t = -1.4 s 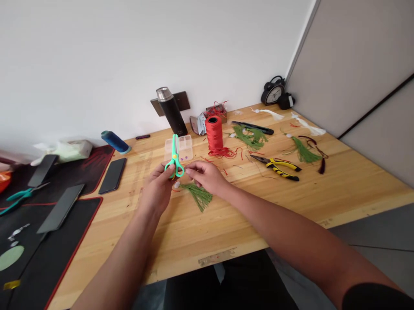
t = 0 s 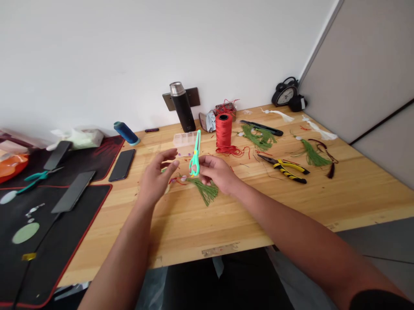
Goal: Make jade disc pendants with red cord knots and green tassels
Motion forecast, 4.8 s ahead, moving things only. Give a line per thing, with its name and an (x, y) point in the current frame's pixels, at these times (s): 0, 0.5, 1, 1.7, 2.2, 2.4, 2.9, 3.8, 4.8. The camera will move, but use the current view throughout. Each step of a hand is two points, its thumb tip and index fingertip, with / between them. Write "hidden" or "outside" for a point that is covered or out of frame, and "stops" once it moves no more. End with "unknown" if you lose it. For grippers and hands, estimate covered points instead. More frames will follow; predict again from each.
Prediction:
green scissors: (195, 158) (195, 159) (191, 165) (189, 165) (186, 171) (186, 171) (186, 173) (184, 177) (184, 178)
jade disc pendant with red cord and green tassel: (197, 184) (192, 183) (194, 185) (189, 186) (180, 183) (178, 183) (174, 180) (171, 178) (170, 178)
left hand: (181, 162)/(180, 153) (174, 179)/(173, 179) (178, 174)/(175, 176) (180, 167)/(179, 170) (175, 163)/(175, 168) (173, 163)/(173, 167) (170, 161)/(170, 165) (174, 165)/(174, 168) (175, 167)/(175, 170)
right hand: (190, 168)/(194, 167) (191, 168)/(194, 168) (188, 175)/(191, 175) (189, 175)/(192, 175) (183, 180)/(190, 178) (182, 181)/(191, 179) (183, 184)/(190, 181) (181, 189)/(189, 185) (181, 190)/(190, 186)

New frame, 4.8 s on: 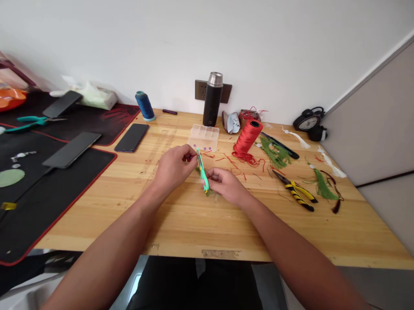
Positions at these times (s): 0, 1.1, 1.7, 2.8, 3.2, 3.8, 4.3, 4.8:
right hand: (198, 183)/(204, 181) (197, 184)/(205, 183) (197, 184)/(204, 184) (198, 183)/(204, 184) (199, 181)/(204, 182) (198, 182)/(205, 184) (200, 180)/(205, 182) (203, 176)/(206, 178)

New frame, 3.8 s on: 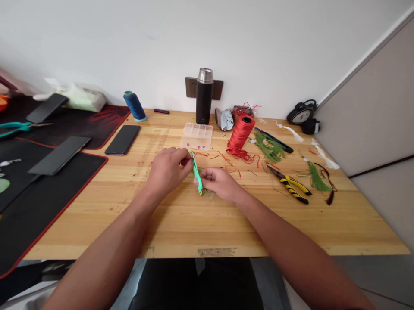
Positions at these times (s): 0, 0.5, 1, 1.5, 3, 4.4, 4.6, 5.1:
green scissors: (197, 173) (197, 172) (199, 168) (207, 160) (206, 162) (212, 158) stops
jade disc pendant with red cord and green tassel: (192, 170) (192, 170) (191, 169) (196, 173) (199, 177) (204, 181) stops
left hand: (189, 160)/(188, 164) (190, 159)/(189, 162) (191, 153)/(188, 156) (191, 152)/(190, 157) (199, 158)/(195, 160) (205, 169)/(199, 167) (205, 169)/(200, 168) (205, 165)/(200, 169)
right hand: (191, 182)/(199, 183) (193, 180)/(199, 181) (195, 176)/(199, 177) (205, 165)/(206, 169) (205, 166)/(205, 172) (211, 161)/(211, 168) stops

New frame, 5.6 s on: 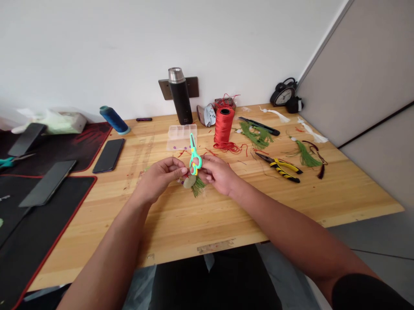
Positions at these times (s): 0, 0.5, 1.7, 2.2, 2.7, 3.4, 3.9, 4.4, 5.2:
green scissors: (194, 156) (195, 156) (194, 156) (187, 165) (183, 173) (183, 175) (183, 177) stops
jade disc pendant with red cord and green tassel: (193, 183) (195, 183) (191, 179) (179, 172) (173, 170) (174, 173) stops
left hand: (191, 170)/(185, 171) (194, 175)/(189, 173) (184, 163)/(181, 165) (169, 153)/(170, 159) (168, 154)/(169, 159) (173, 157)/(171, 163) (176, 157)/(172, 164) (176, 158)/(172, 164) (177, 161)/(173, 165)
right hand: (193, 159)/(196, 165) (192, 160)/(197, 165) (192, 160)/(197, 166) (185, 172)/(190, 174) (180, 182)/(187, 182) (178, 185)/(188, 183) (179, 185)/(189, 184) (179, 187)/(190, 185) (179, 191)/(190, 186)

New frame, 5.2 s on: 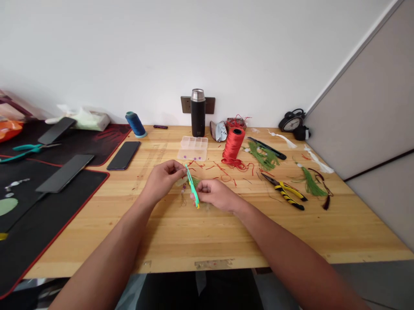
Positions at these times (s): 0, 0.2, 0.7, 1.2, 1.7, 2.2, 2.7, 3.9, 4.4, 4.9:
green scissors: (193, 188) (193, 189) (193, 189) (191, 187) (191, 187) (192, 185) (193, 185) (201, 173) (192, 169) (106, 176)
jade disc pendant with red cord and green tassel: (186, 182) (186, 183) (190, 182) (188, 183) (187, 183) (188, 183) (188, 184) (189, 183) (191, 189) hidden
right hand: (186, 199)/(196, 196) (187, 200)/(196, 197) (187, 200)/(196, 197) (188, 198)/(193, 197) (188, 197)/(193, 198) (189, 192)/(195, 195) (188, 195)/(195, 196) (195, 181)/(202, 181) (172, 180)/(183, 178) (85, 189)/(97, 186)

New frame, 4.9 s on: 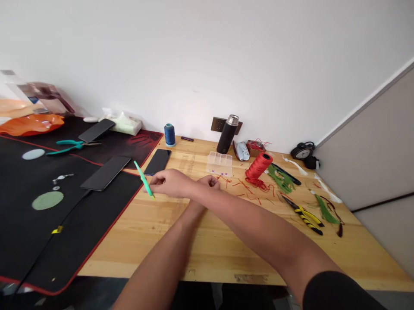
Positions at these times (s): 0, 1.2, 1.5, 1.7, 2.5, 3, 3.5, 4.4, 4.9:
green scissors: (144, 180) (128, 188) (130, 190) stops
jade disc pendant with red cord and green tassel: hidden (224, 198) (226, 205) (230, 197) (236, 204) stops
right hand: (146, 193)/(152, 190) (120, 207)/(129, 209) (224, 179)/(221, 187) (245, 181)/(241, 188) (237, 194)/(235, 193) (237, 195)/(236, 196) (240, 193)/(240, 197) (237, 195)/(237, 198) (237, 195)/(237, 197)

